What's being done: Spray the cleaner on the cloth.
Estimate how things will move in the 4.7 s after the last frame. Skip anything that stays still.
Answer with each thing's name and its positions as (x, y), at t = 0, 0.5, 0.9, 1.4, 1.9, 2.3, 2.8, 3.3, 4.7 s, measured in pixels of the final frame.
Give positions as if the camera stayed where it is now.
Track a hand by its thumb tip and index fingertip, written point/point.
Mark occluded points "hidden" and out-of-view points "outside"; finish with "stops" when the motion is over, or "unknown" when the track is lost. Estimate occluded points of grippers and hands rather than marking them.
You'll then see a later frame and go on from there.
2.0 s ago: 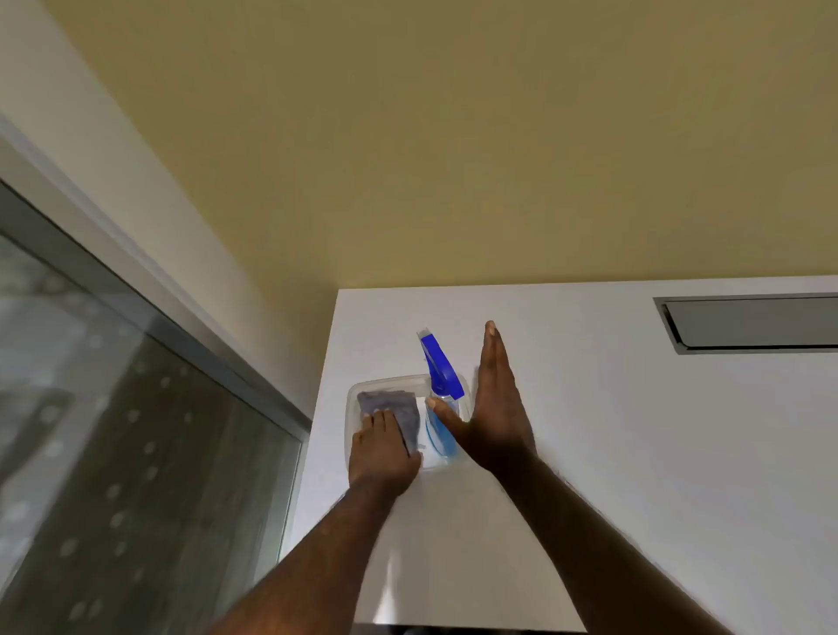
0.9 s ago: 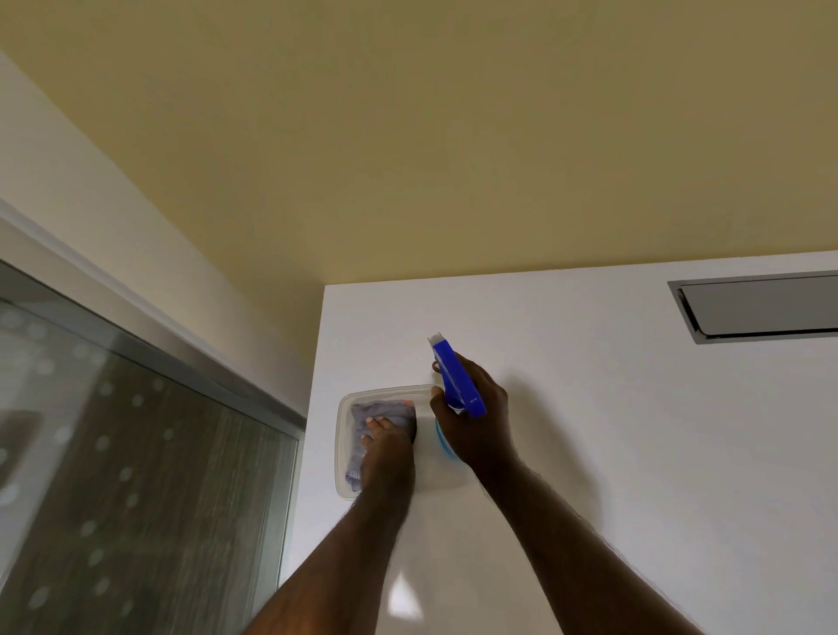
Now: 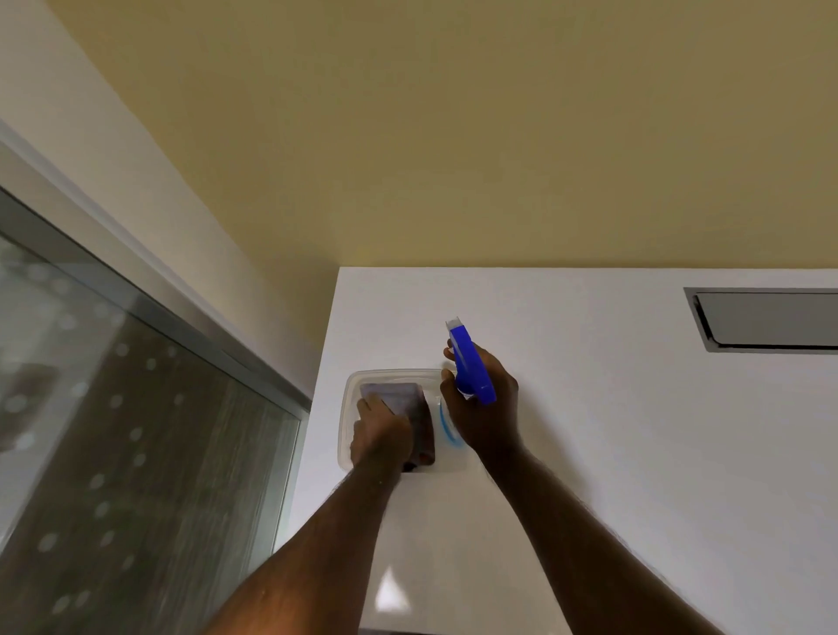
spray bottle with blue trigger head: (466, 391) (471, 390) (475, 388) (484, 378) (506, 371) (517, 369) (524, 373) (528, 373) (458, 396)
grey cloth with orange trim: (405, 418) (416, 422) (424, 428) (401, 412) (387, 383) (379, 393) (374, 401) (359, 364) (369, 244)
left hand: (402, 399)/(388, 409) (425, 398)/(409, 396) (407, 398)/(405, 403) (390, 386)/(391, 388) (382, 358)/(377, 368) (378, 365)/(368, 372) (360, 343)/(362, 367) (341, 326)/(335, 325) (353, 258)/(347, 228)
right hand: (445, 374)/(455, 349) (446, 375)/(463, 344) (452, 368)/(464, 341) (462, 349)/(481, 311) (478, 329)/(496, 294) (488, 328)/(504, 294) (493, 334)/(510, 302) (494, 331)/(512, 298) (396, 307)/(410, 317)

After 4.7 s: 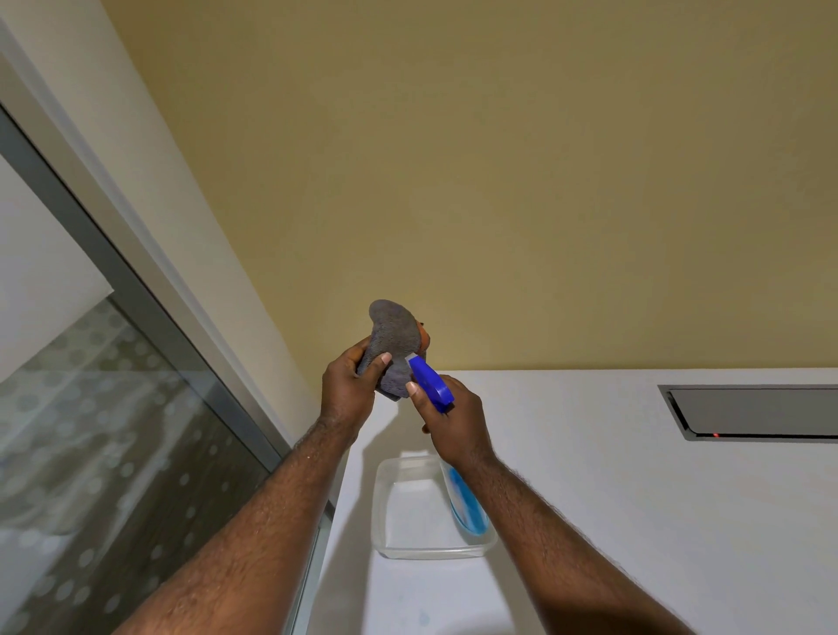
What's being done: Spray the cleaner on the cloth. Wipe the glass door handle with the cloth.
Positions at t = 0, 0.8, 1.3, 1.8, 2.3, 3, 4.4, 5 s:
spray bottle with blue trigger head: (452, 445) (436, 455) (439, 452) (447, 452) (461, 469) (475, 467) (477, 508) (477, 508)
grey cloth with orange trim: (394, 347) (379, 350) (386, 357) (379, 367) (370, 400) (373, 410) outside outside
left hand: (383, 356)/(380, 337) (366, 355)/(368, 340) (370, 358)/(375, 347) (361, 364)/(367, 354) (356, 398)/(361, 390) (358, 410)/(362, 400) outside/(226, 616) outside
right hand: (410, 383)/(420, 393) (390, 396)/(410, 418) (396, 391)/(413, 413) (417, 403)/(433, 416) (435, 438)/(445, 446) (457, 439)/(481, 419) outside/(288, 629) outside

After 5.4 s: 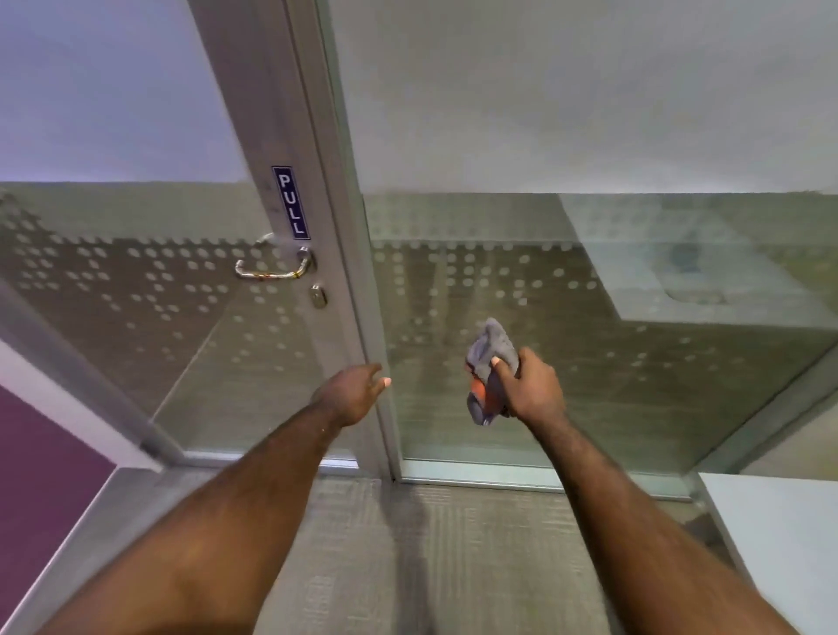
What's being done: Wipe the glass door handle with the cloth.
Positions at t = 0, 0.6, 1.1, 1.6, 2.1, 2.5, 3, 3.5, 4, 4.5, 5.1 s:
grey cloth with orange trim: (490, 371) (341, 334) (321, 274) (312, 273) (282, 267) (274, 272) (283, 275) (266, 277) (260, 278) (248, 279) (261, 280)
left hand: (380, 378)/(373, 366) (204, 364)/(199, 340) (180, 311)/(169, 289) (197, 288)/(192, 262) (203, 279)/(199, 239) (219, 284)/(206, 238) (228, 284)/(211, 239) stops
right hand: (492, 360)/(504, 371) (335, 326)/(357, 330) (321, 299)/(339, 273) (312, 292)/(329, 268) (269, 289)/(279, 262) (256, 283)/(284, 254) (267, 289)/(289, 253) (244, 287)/(268, 259) (247, 291)/(271, 261) (232, 291)/(248, 259) (260, 296)/(251, 265)

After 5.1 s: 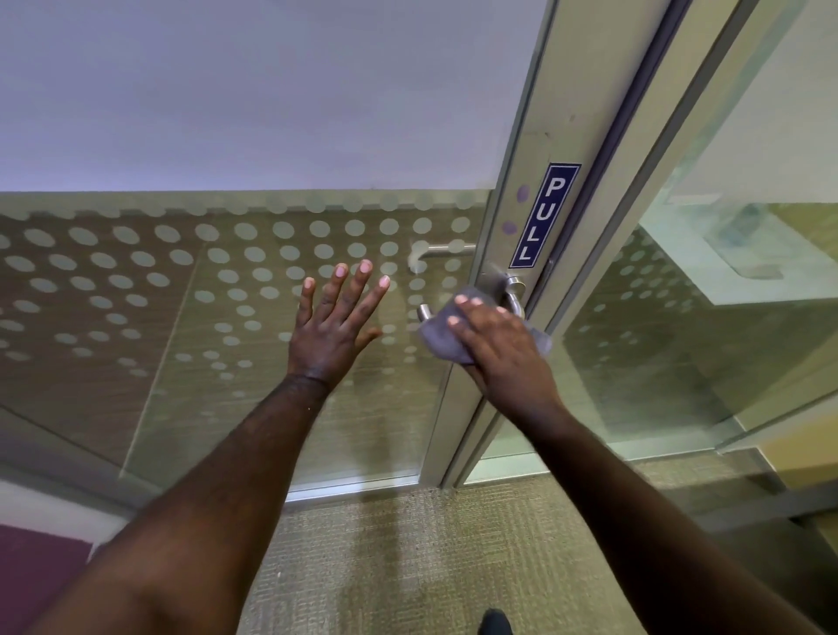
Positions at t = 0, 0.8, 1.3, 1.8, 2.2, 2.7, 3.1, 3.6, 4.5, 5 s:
grey cloth with orange trim: (471, 331) (460, 335) (496, 328) (434, 330) (488, 331) (536, 326) (557, 384) (487, 355) (415, 423) (528, 269)
right hand: (464, 353)/(457, 312) (441, 357)/(458, 309) (485, 350)/(496, 301) (404, 351)/(426, 296) (492, 355)/(480, 305) (542, 361)/(536, 310) (563, 386)/(568, 348) (498, 359)/(533, 314) (425, 420)/(430, 380) (545, 270)/(571, 233)

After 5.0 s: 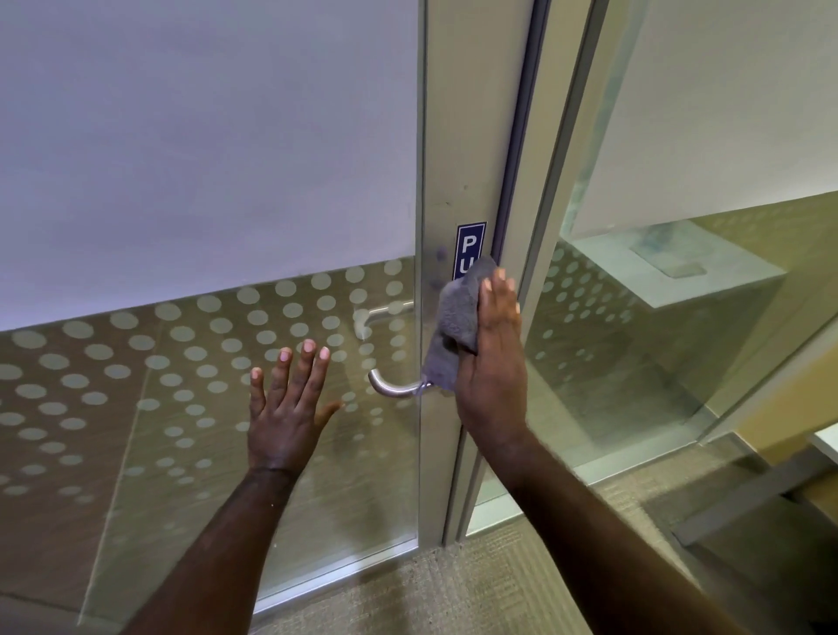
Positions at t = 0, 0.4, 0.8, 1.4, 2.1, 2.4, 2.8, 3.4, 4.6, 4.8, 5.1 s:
grey cloth with orange trim: (457, 323) (436, 270) (430, 304) (432, 334) (426, 330) (422, 339) (415, 350) (432, 335) (447, 494) (474, 519) (482, 519)
left hand: (339, 398)/(317, 346) (339, 397)/(317, 345) (338, 397)/(318, 345) (339, 398)/(318, 344) (338, 397)/(318, 344) (338, 397)/(318, 345) (339, 397)/(315, 344) (340, 397)/(316, 344) (346, 406)/(319, 345) (349, 445)/(309, 386) (371, 525)/(332, 464)
right hand: (470, 323)/(489, 284) (417, 294)/(458, 237) (414, 328)/(445, 273) (411, 353)/(439, 304) (406, 357)/(431, 297) (392, 363)/(427, 308) (422, 354)/(434, 309) (415, 360)/(434, 310) (460, 486)/(457, 443) (487, 511)/(481, 461) (498, 522)/(490, 467)

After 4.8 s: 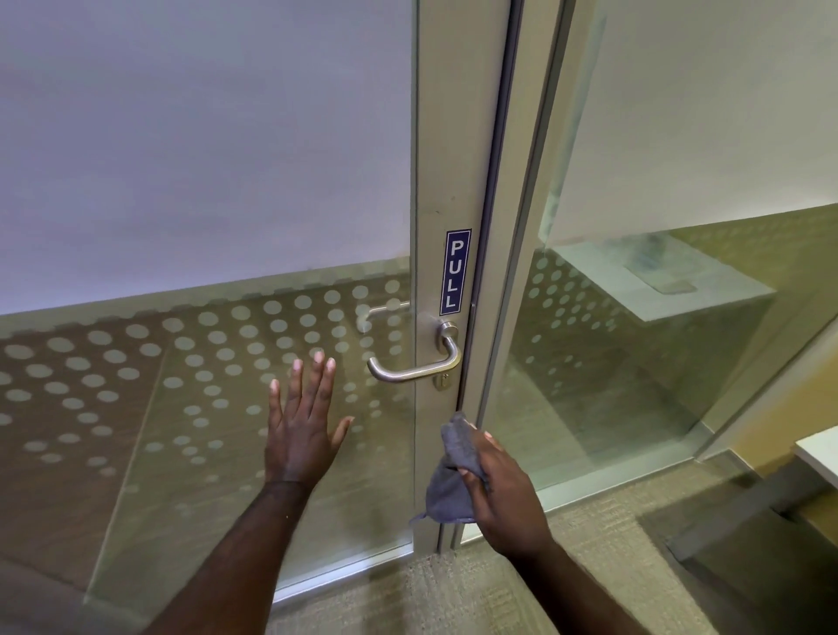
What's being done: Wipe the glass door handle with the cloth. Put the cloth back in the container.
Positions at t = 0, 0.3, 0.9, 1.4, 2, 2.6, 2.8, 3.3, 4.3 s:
grey cloth with orange trim: (454, 475) (462, 478) (513, 619) outside outside outside outside outside (605, 586)
left hand: (356, 407)/(326, 355) (368, 477)/(340, 424) outside/(445, 577) (510, 613)/outside (435, 624)/(464, 632) (399, 625)/(448, 628) (412, 631)/(447, 631) outside (599, 561)/(567, 521)
right hand: (466, 469)/(465, 429) (475, 481)/(473, 436) (521, 612)/(510, 550) outside/(503, 588) (493, 626)/(491, 610) outside outside outside (633, 581)/(635, 564)

